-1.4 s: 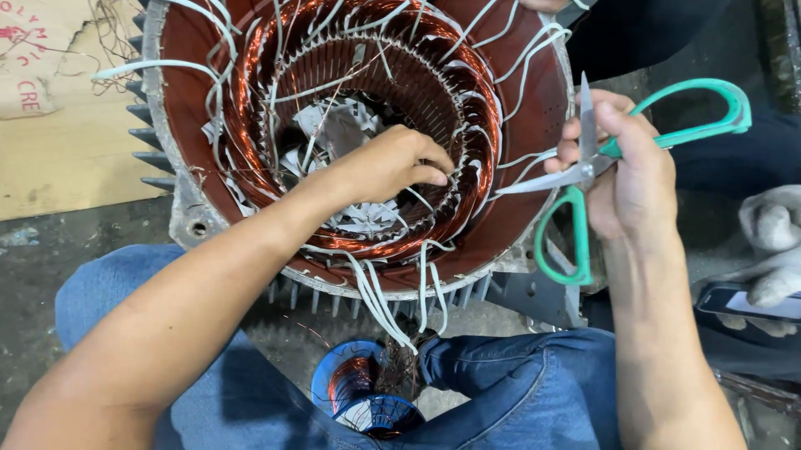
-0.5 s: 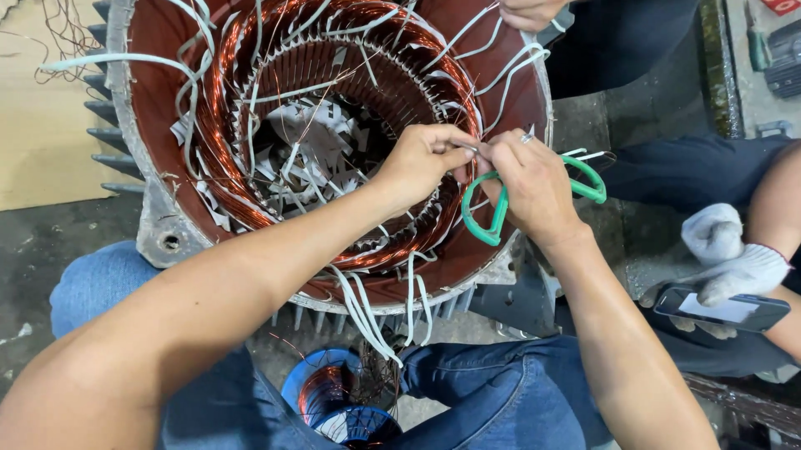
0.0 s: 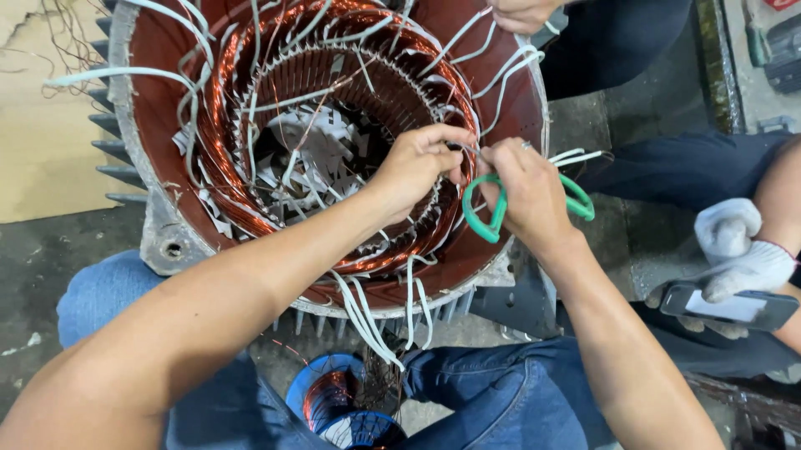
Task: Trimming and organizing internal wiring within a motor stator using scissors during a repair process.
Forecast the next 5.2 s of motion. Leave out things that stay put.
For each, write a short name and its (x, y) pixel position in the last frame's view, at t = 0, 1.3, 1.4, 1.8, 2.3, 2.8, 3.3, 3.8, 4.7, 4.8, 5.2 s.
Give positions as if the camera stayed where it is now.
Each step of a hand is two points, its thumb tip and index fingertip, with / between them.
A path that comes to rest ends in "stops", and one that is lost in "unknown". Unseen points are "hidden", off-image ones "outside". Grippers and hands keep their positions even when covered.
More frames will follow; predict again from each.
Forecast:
green-handled scissors: (511, 189) (510, 194) (517, 191) (518, 190) (516, 195) (527, 194) (552, 169) (501, 206) (458, 216) (461, 213) (474, 207)
left hand: (459, 155)/(474, 137) (462, 167)/(475, 160) (464, 165)/(474, 160) (460, 162)/(471, 158) (461, 169)/(461, 175) (458, 170)/(459, 179) (446, 136)/(450, 143) (401, 149)/(411, 170) (419, 147)/(430, 162) (426, 148)/(437, 158) (431, 147)/(441, 151)
right hand: (481, 167)/(485, 165) (481, 174)/(484, 172) (485, 162)/(490, 160) (492, 161)/(495, 159) (496, 174)/(502, 173) (505, 173)/(514, 169) (523, 129)/(528, 126) (494, 162)/(485, 161) (443, 175)/(443, 178) (447, 173)/(446, 175) (456, 168)/(453, 170)

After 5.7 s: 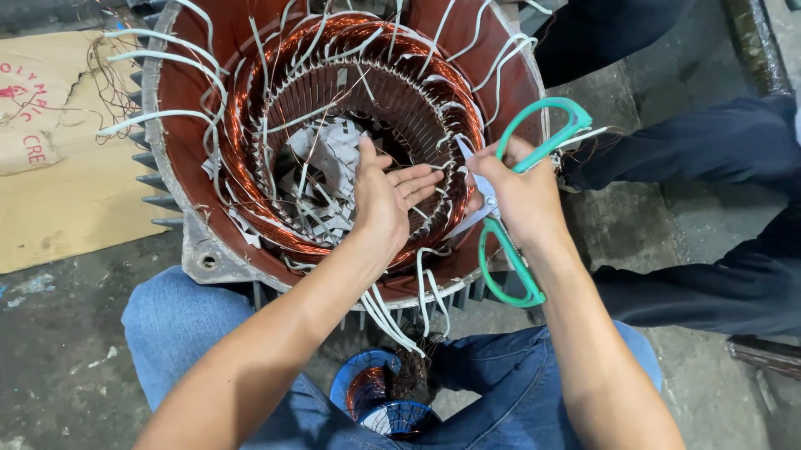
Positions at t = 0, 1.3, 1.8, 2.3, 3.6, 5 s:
green-handled scissors: (498, 200) (474, 200) (471, 198) (473, 208) (537, 164) (515, 165)
left hand: (356, 136)/(391, 157) (418, 142)/(459, 149) (412, 136)/(457, 143) (431, 139)/(462, 150) (435, 117)/(453, 105) (458, 144)/(479, 115)
right hand: (461, 164)/(461, 161) (443, 165)/(441, 165) (440, 160)/(438, 160) (447, 167)/(445, 168) (510, 138)/(508, 134) (489, 138)/(494, 139)

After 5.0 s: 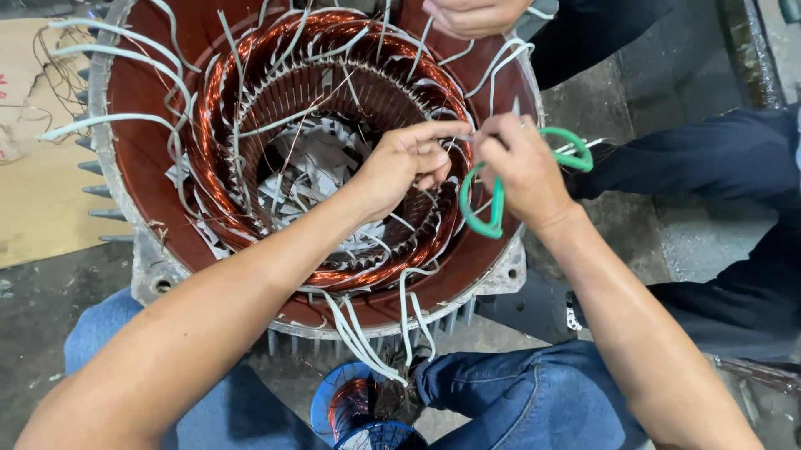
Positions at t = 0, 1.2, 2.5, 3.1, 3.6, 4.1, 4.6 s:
green-handled scissors: (507, 179) (517, 177) (616, 153) (449, 236) (456, 216) (458, 208) (474, 200)
left hand: (446, 156)/(469, 126) (454, 156)/(463, 147) (420, 147)/(415, 175) (385, 164)/(402, 178) (406, 166)/(424, 182) (398, 148)/(417, 159) (410, 158)/(428, 157)
right hand: (480, 149)/(485, 150) (491, 146)/(491, 148) (591, 102)/(606, 109) (428, 199)/(424, 201) (443, 176)/(437, 170) (444, 172)/(436, 171) (466, 158)/(460, 157)

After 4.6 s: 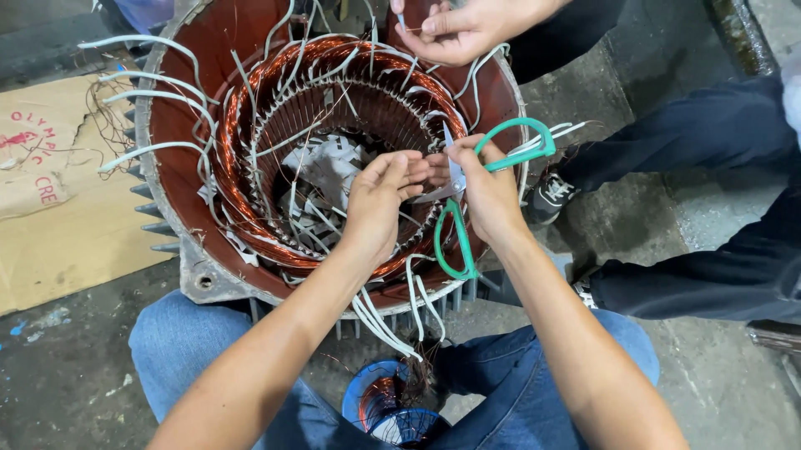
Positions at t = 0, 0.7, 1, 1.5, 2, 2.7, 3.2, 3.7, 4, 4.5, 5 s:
green-handled scissors: (463, 185) (445, 216) (451, 207) (446, 206) (455, 199) (479, 214) (470, 209) (468, 209) (466, 210) (517, 187) (546, 172)
left hand: (402, 154)/(419, 152) (397, 153)/(414, 150) (400, 150)/(418, 149) (405, 152)/(417, 150) (412, 153)/(422, 153) (419, 150)/(444, 173) (431, 156)/(448, 167) (429, 152)/(447, 163) (430, 150)/(447, 162) (411, 143)/(444, 161) (484, 239)/(463, 236)
right hand: (451, 148)/(446, 148) (425, 185)/(416, 184) (438, 174)/(431, 178) (423, 178)/(416, 183) (439, 174)/(433, 176) (438, 190)/(432, 189) (444, 184)/(432, 186) (443, 179)/(431, 179) (438, 173)/(429, 176) (480, 146)/(473, 147) (504, 208)/(502, 201)

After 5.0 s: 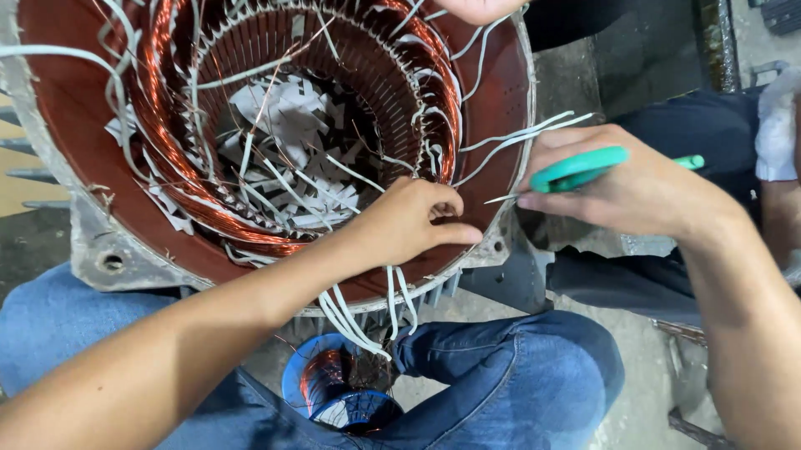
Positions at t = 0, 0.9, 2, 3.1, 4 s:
green-handled scissors: (576, 175) (505, 194) (508, 240) (542, 200) (531, 189)
left hand: (484, 238)/(456, 229) (457, 255)/(433, 220) (442, 253)/(432, 215) (465, 240)/(446, 202) (465, 238)/(431, 211)
right hand: (518, 209)/(516, 201) (478, 208)/(475, 202) (483, 243)/(486, 247) (495, 212)/(504, 214) (506, 200)/(494, 195)

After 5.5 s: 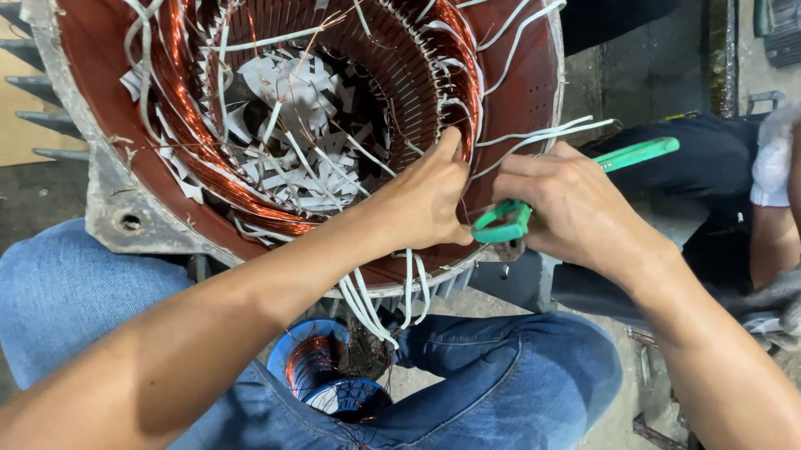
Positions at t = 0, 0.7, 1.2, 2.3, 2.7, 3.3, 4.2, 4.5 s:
green-handled scissors: (532, 202) (525, 213) (707, 156) (531, 174) (554, 166) (533, 162) (537, 161) (526, 172)
left hand: (469, 245)/(470, 209) (444, 226)/(448, 217) (471, 197)/(468, 199) (488, 125)/(497, 123) (487, 128)/(509, 112) (489, 121)/(507, 97) (486, 125)/(498, 112) (487, 119)/(493, 112)
right hand: (510, 241)/(503, 207) (516, 246)/(499, 215) (641, 115)/(661, 114) (510, 130)/(510, 133) (540, 129)/(541, 125) (519, 124)/(521, 124) (520, 129)/(523, 128) (509, 131)/(510, 142)

